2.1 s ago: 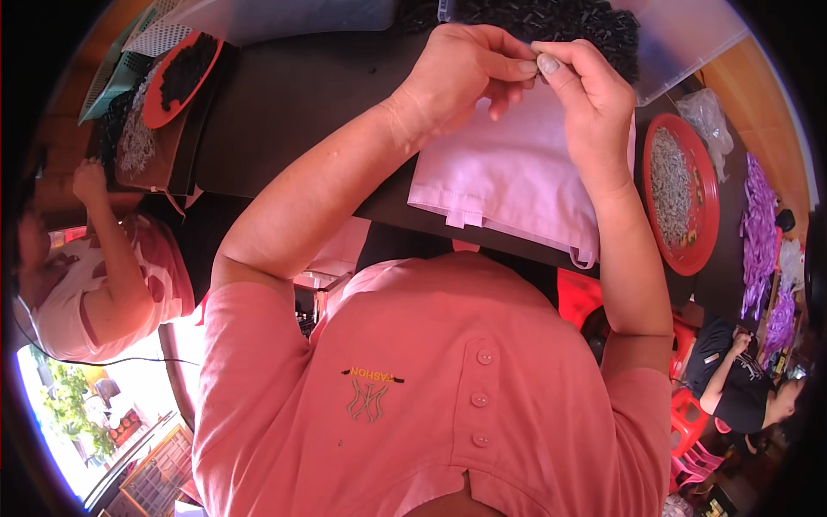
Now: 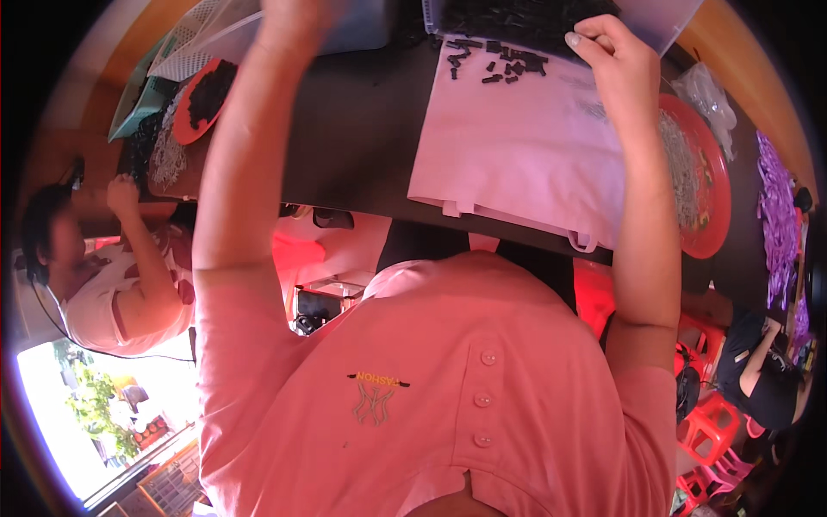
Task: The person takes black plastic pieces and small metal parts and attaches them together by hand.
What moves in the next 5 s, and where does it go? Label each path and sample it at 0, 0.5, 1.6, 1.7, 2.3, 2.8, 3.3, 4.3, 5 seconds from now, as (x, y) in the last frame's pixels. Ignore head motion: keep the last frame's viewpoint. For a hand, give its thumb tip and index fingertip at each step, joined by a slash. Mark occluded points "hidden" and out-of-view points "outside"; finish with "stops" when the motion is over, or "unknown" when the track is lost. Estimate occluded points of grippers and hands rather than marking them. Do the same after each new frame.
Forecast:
left hand: outside (494, 61)/(493, 55) (499, 59)/(499, 53) (499, 60)/(500, 53) (506, 65)/(512, 58) (510, 76)/(517, 66) (541, 109)/(547, 100) (554, 87)/(554, 93) (546, 79)/(549, 93)
right hand: (577, 37)/(584, 30) (591, 87)/(584, 74) (571, 96)/(567, 92) (571, 95)/(566, 91) (581, 94)/(575, 84) (587, 100)/(577, 96) (583, 106)/(575, 102) (575, 87)/(573, 78) (566, 89)/(561, 85)

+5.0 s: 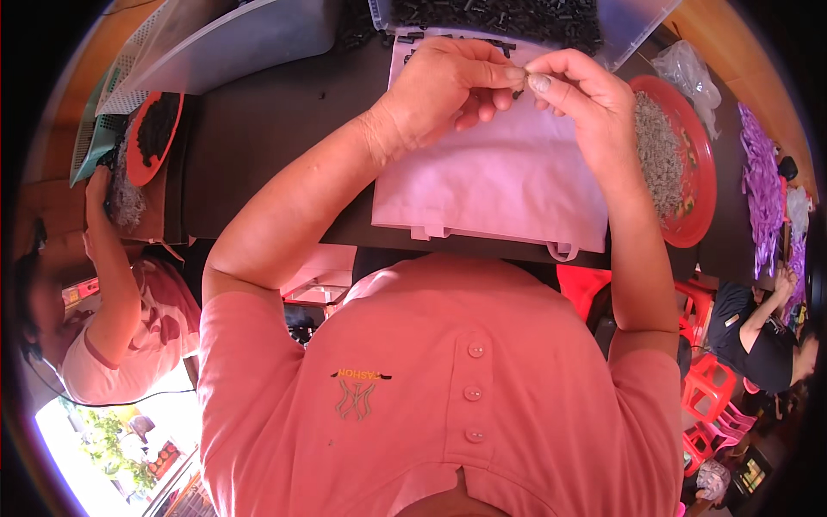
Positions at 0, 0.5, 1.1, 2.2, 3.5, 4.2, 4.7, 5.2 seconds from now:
small black plastic piece: hidden hidden hidden hidden hidden (504, 45) (528, 70) (498, 44)
small metal spring: (527, 75) (524, 75) (526, 74) (577, 52) (539, 57) (539, 61) (535, 70) hidden
left hand: (515, 71)/(519, 86) (511, 63)/(513, 85) (510, 60)/(510, 87) (472, 23)/(473, 34) (489, 52)/(490, 44) (492, 50)/(494, 43) (526, 77)/(529, 71) (494, 42)/(504, 49)
right hand: (539, 80)/(532, 76) (537, 82)/(533, 74) (541, 82)/(539, 71) (586, 60)/(577, 46) (550, 64)/(549, 54) (551, 66)/(549, 57) (545, 72)/(543, 62) (544, 82)/(537, 70)

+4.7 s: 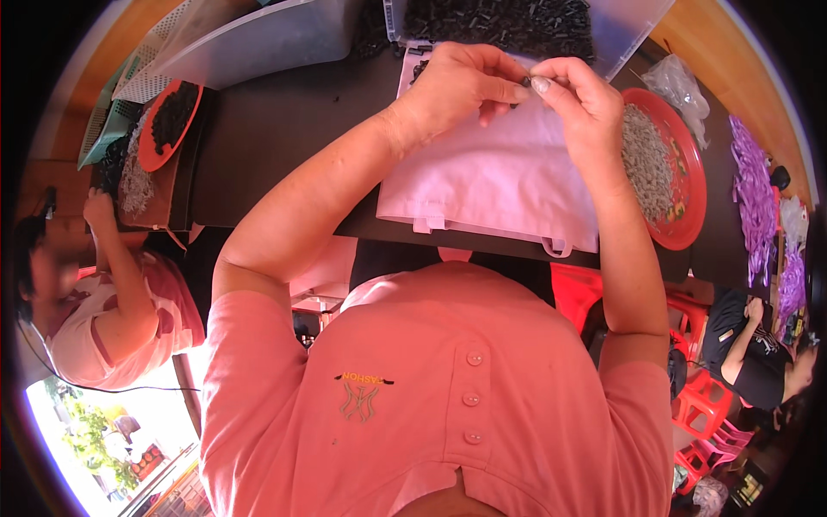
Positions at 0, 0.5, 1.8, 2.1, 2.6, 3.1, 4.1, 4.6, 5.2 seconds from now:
small black plastic piece: (525, 81) (499, 58) (505, 69) (517, 79) (515, 81) (522, 84) (521, 87) stops
left hand: (523, 87)/(525, 83) (495, 56)/(504, 63) (497, 61)/(518, 67) (509, 79)/(519, 79) (513, 85)/(516, 79) (519, 96)/(516, 88) (516, 97)/(516, 89) (520, 98)/(522, 93) (520, 97)/(521, 95)

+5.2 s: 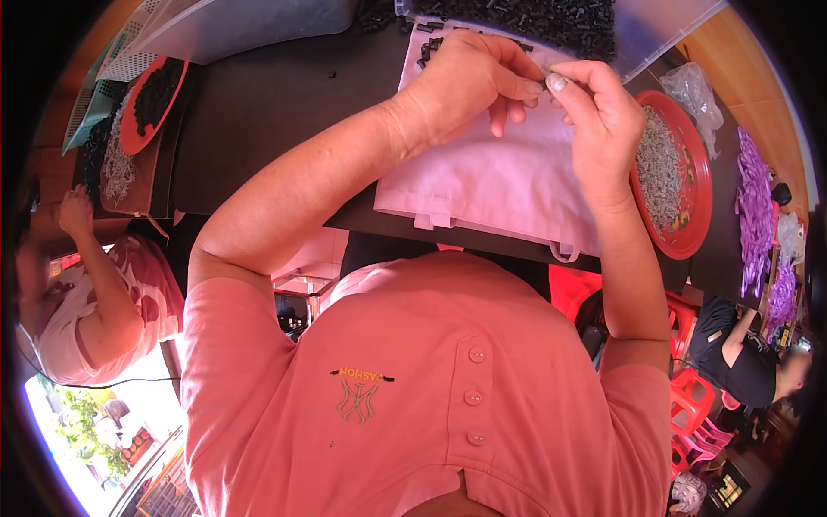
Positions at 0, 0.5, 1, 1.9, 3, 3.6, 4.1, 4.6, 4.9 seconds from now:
small black plastic piece: (544, 83) (540, 76) (542, 80) (546, 73) (562, 91) hidden hidden hidden hidden
small black plastic piece: hidden hidden hidden hidden hidden hidden hidden (459, 73) (298, 40)
left hand: (539, 89)/(539, 86) (537, 85)/(535, 77) (537, 88)/(536, 82) (533, 72)/(534, 73) (545, 63)/(558, 97) unknown
right hand: (555, 82)/(561, 77) (550, 77)/(550, 70) (552, 79)/(556, 75) (531, 91)/(545, 65) (541, 94)/(568, 89) (578, 66)/(589, 57) (581, 67)/(588, 61) (568, 83)/(576, 75) (568, 87)/(570, 77)

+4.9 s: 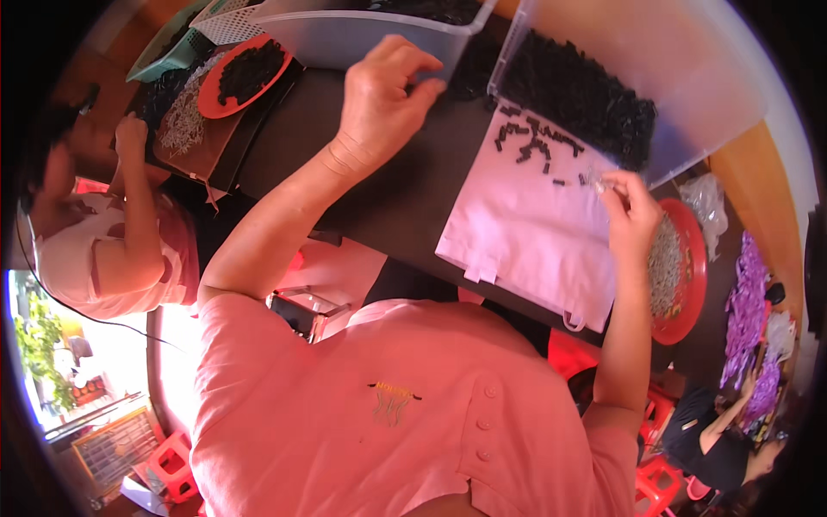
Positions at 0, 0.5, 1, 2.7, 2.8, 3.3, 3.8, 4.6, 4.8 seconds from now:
translucent plastic bin with black parts and a blue fan: (375, 23) (375, 23) (381, 12) (382, 23) (382, 29) (375, 41) (375, 40) (380, 31) (387, 25)
pile of loose black plastic pieces: (473, 75) (473, 75) (473, 75) hidden hidden hidden (487, 95) (456, 120) (448, 126)
left hand: (436, 84)/(435, 69) (378, 36)/(377, 6) (411, 44)/(386, 23) (400, 35)/(376, 20) (399, 31)/(375, 19) (395, 37)/(371, 22) (396, 38)/(372, 21) (400, 38)/(385, 17) (395, 37)/(381, 17)
right hand: (603, 188)/(607, 179) (597, 189)/(597, 180) (532, 150)/(526, 125) (492, 48)/(496, 36) (492, 46)/(499, 34) (501, 45)/(515, 42) (491, 54)/(500, 49) (452, 101)/(464, 81) (448, 114)/(458, 94)

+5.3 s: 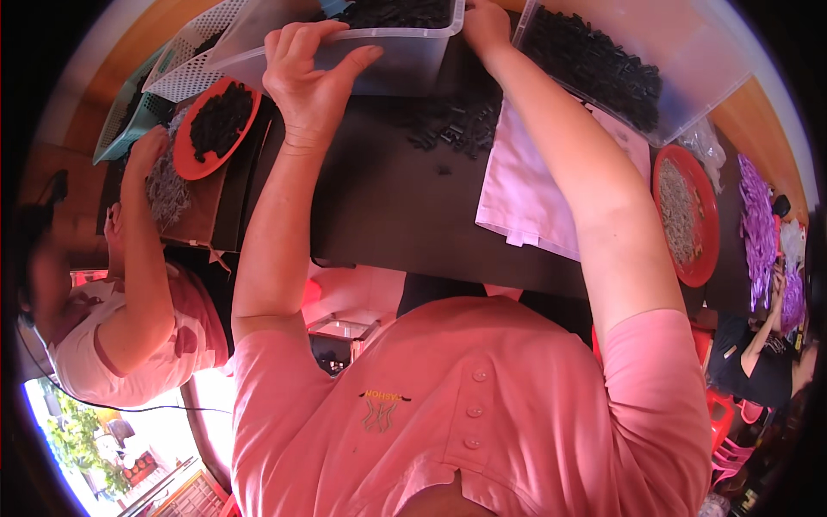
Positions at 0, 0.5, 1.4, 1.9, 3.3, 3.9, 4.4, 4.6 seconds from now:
translucent plastic bin with black parts and a blue fan: (355, 36) (323, 74) (326, 65) (327, 75) (351, 79) (337, 68) (341, 49) (341, 49)
clear plastic bin full of black pieces: (623, 54) (623, 54) (623, 54) (623, 54) (587, 36) (597, 52) (608, 57) (621, 69)
pile of loose black plastic pieces: (455, 125) (455, 125) (429, 132) (436, 138) stops
left hand: (358, 59)/(332, 41) (346, 64)/(318, 47) (349, 62)/(319, 43) (347, 63)/(318, 47) (345, 63)/(317, 46) (344, 59)/(319, 41) (482, 89)/(483, 74) (485, 82)/(477, 56)
right hand: (447, 8)/outside (435, 29)/(440, 28) (423, 102)/(425, 87) (447, 89)/(444, 82) (542, 73)/(516, 66) (583, 120)/(573, 107) (662, 90)/(673, 92) (645, 81)/(647, 80)

